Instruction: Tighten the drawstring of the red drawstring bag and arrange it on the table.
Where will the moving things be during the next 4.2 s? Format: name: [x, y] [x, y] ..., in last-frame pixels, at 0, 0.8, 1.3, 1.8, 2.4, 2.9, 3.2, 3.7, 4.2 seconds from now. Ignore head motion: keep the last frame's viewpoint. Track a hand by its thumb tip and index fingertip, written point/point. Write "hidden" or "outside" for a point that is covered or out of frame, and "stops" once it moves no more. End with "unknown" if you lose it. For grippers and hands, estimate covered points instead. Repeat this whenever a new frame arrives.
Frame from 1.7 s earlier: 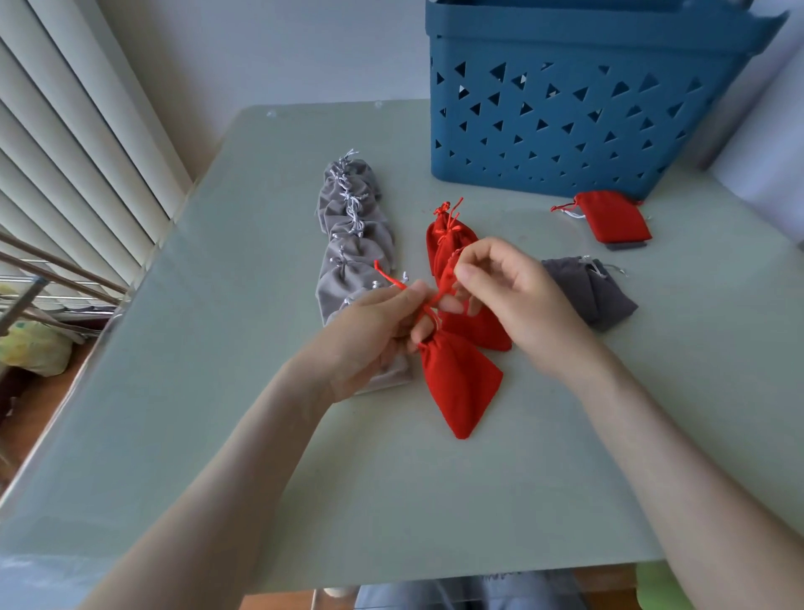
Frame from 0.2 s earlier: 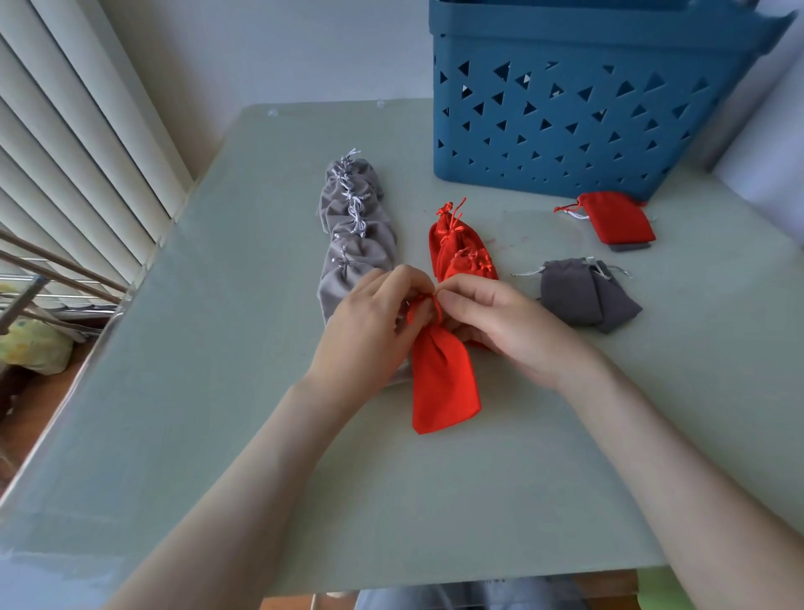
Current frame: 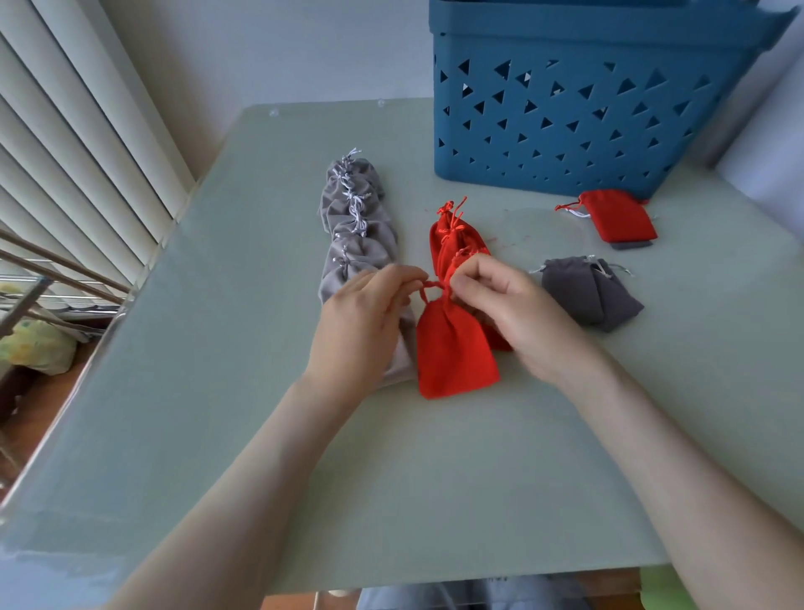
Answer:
red velvet drawstring bag: [454, 347] [440, 379] [451, 374] [440, 361] [452, 353] [483, 373] [441, 344] [436, 363] [448, 359]
left hand: [397, 282]/[413, 278] [435, 279]/[443, 285] [437, 280]/[440, 285] [439, 280]/[435, 296] [448, 286]/[464, 303] [466, 310]/[452, 323] [433, 277]/[447, 286] [435, 278]/[446, 290] [430, 281]/[447, 303]
right hand: [448, 279]/[454, 293] [447, 317]/[430, 301] [435, 313]/[429, 320] [438, 300]/[437, 289] [438, 284]/[440, 280] [441, 287]/[437, 291] [429, 295]/[414, 282] [438, 290]/[446, 315] [454, 285]/[470, 311]

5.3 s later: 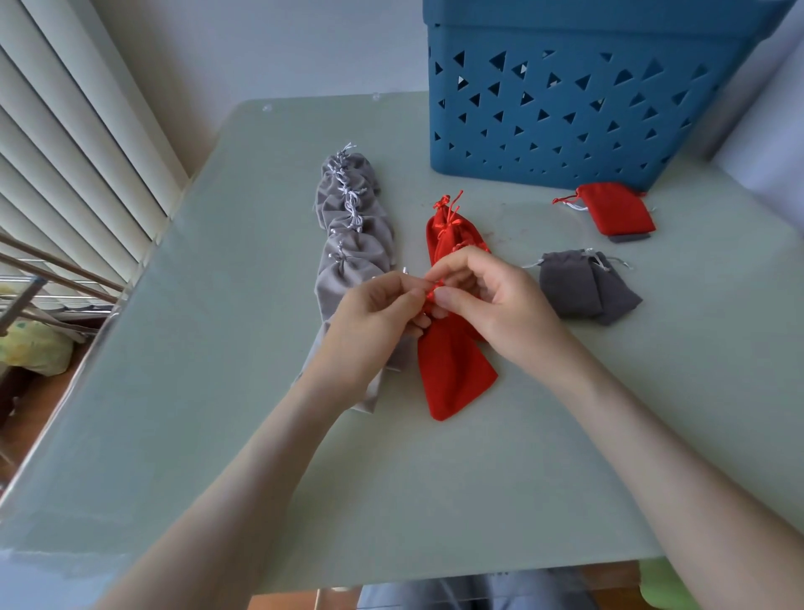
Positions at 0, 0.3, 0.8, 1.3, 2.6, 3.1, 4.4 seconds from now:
red velvet drawstring bag: [452, 365] [454, 365] [417, 369] [435, 337] [441, 351] [441, 343] [507, 326]
left hand: [425, 291]/[442, 300] [432, 288]/[441, 305] [432, 279]/[437, 290] [434, 266]/[445, 276] [418, 289]/[414, 289] [422, 277]/[423, 278] [453, 325]/[456, 316]
right hand: [431, 292]/[423, 278] [432, 291]/[441, 288] [425, 295]/[425, 311] [430, 286]/[436, 290] [442, 286]/[424, 279] [439, 281]/[436, 279] [495, 276]/[483, 279]

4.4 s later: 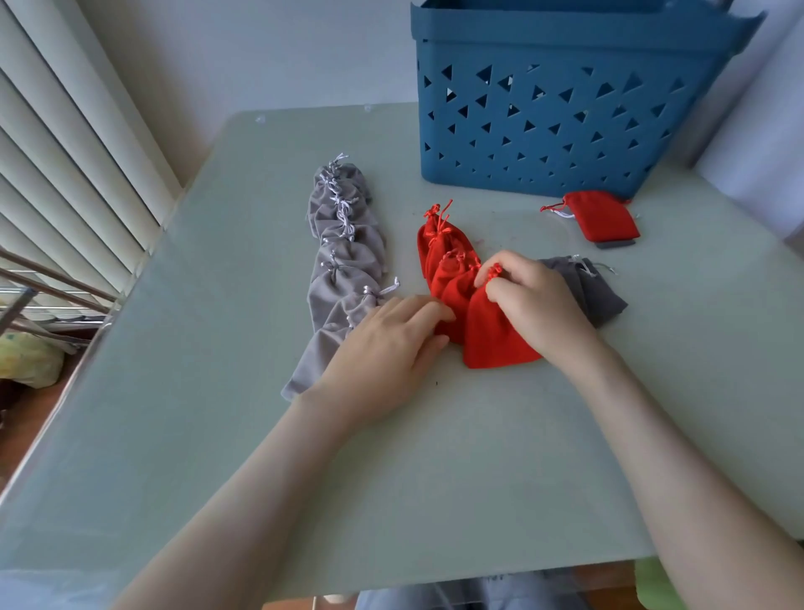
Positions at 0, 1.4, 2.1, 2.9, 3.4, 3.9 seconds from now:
red velvet drawstring bag: [601, 216] [614, 210] [589, 199] [449, 311] [442, 310] [446, 323]
left hand: [444, 331]/[447, 322] [505, 263]/[518, 249] [498, 256]/[518, 271] [427, 283]/[435, 274] [393, 249]/[451, 268] [364, 245]/[402, 278]
right hand: [484, 282]/[473, 285] [580, 251]/[568, 237] [607, 217]/[597, 174] [463, 253]/[456, 263] [467, 268]/[444, 264] [507, 246]/[513, 241]

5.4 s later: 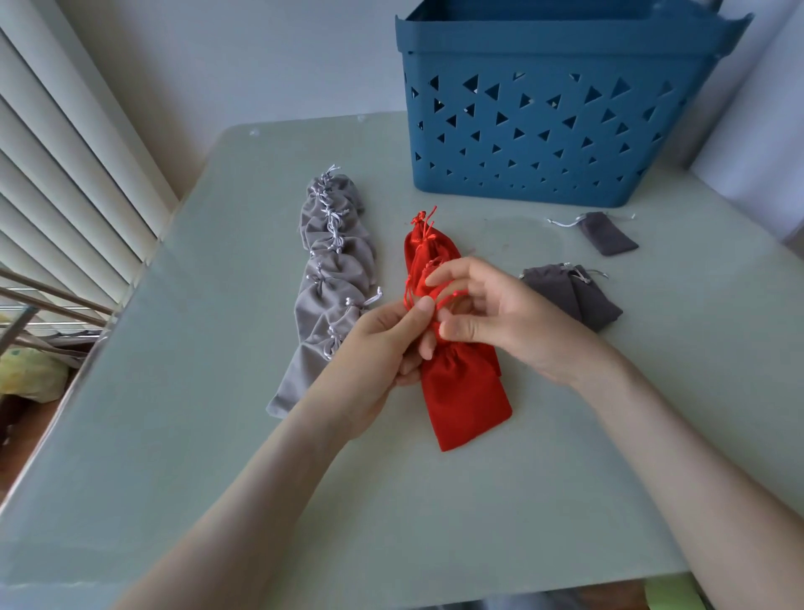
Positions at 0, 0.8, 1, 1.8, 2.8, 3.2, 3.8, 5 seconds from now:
red velvet drawstring bag: [462, 395] [454, 391] [447, 408] [440, 393] [445, 364] [459, 404] [441, 377] [458, 363]
left hand: [433, 298]/[442, 335] [429, 324]/[425, 317] [430, 318]/[429, 315] [426, 307]/[424, 301] [433, 304]/[430, 322] [431, 293]/[433, 290] [429, 298]/[432, 317] [432, 297]/[424, 330]
right hand: [436, 328]/[426, 287] [436, 321]/[426, 303] [443, 295]/[415, 303] [431, 321]/[422, 306] [436, 319]/[422, 311] [438, 336]/[429, 343] [434, 307]/[438, 296] [438, 295]/[424, 291]

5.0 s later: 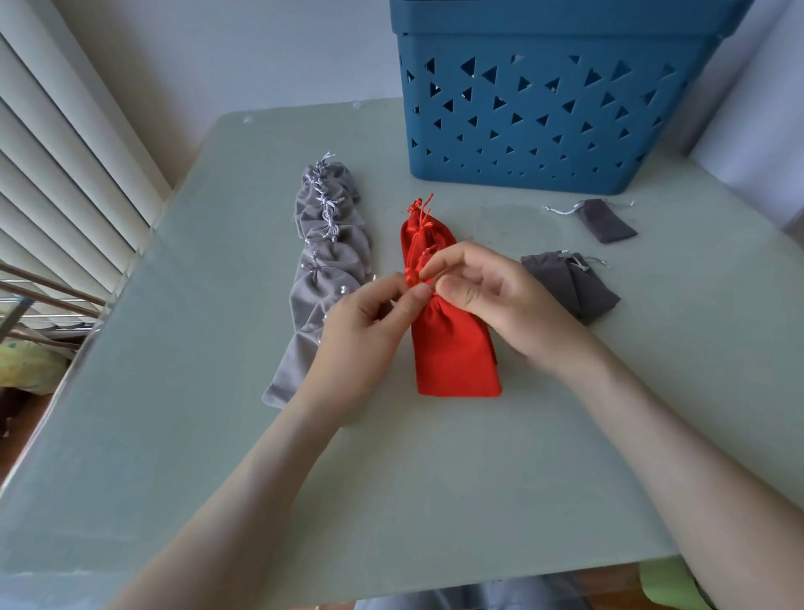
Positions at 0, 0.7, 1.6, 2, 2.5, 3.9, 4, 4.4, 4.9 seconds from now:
red velvet drawstring bag: [454, 351] [446, 338] [427, 361] [433, 358] [429, 357] [434, 355] [435, 355] [429, 361] [422, 372]
left hand: [427, 284]/[419, 318] [410, 280]/[433, 290] [420, 288]/[421, 297] [417, 286]/[420, 290] [410, 281]/[414, 285] [423, 289]/[435, 288] [419, 287]/[433, 293] [408, 291]/[420, 303] [418, 292]/[427, 310]
right hand: [433, 282]/[419, 278] [431, 295]/[422, 294] [445, 275]/[444, 295] [446, 283]/[427, 263] [426, 293]/[416, 296] [421, 285]/[420, 274] [422, 286]/[420, 279] [426, 282]/[428, 290] [432, 286]/[434, 297]

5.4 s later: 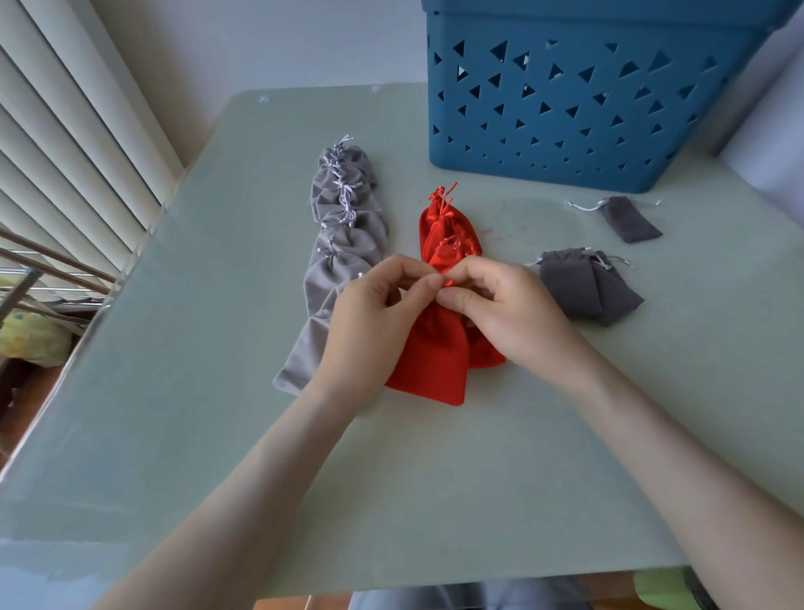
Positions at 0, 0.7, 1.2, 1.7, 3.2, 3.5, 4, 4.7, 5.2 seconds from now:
red velvet drawstring bag: [432, 356] [450, 351] [432, 361] [452, 383] [418, 320] [419, 338] [446, 336] [485, 349] [465, 335]
left hand: [439, 275]/[448, 285] [458, 269]/[459, 278] [449, 279]/[446, 292] [444, 317]/[442, 322] [430, 263]/[404, 270] [429, 268]/[429, 277] [420, 263]/[409, 291] [439, 292]/[425, 336] [433, 295]/[408, 322]
right hand: [431, 292]/[429, 291] [446, 283]/[421, 289] [442, 304]/[442, 303] [441, 326]/[447, 322] [444, 283]/[442, 287] [444, 283]/[443, 288] [466, 276]/[457, 278] [482, 308]/[454, 299] [462, 312]/[469, 267]

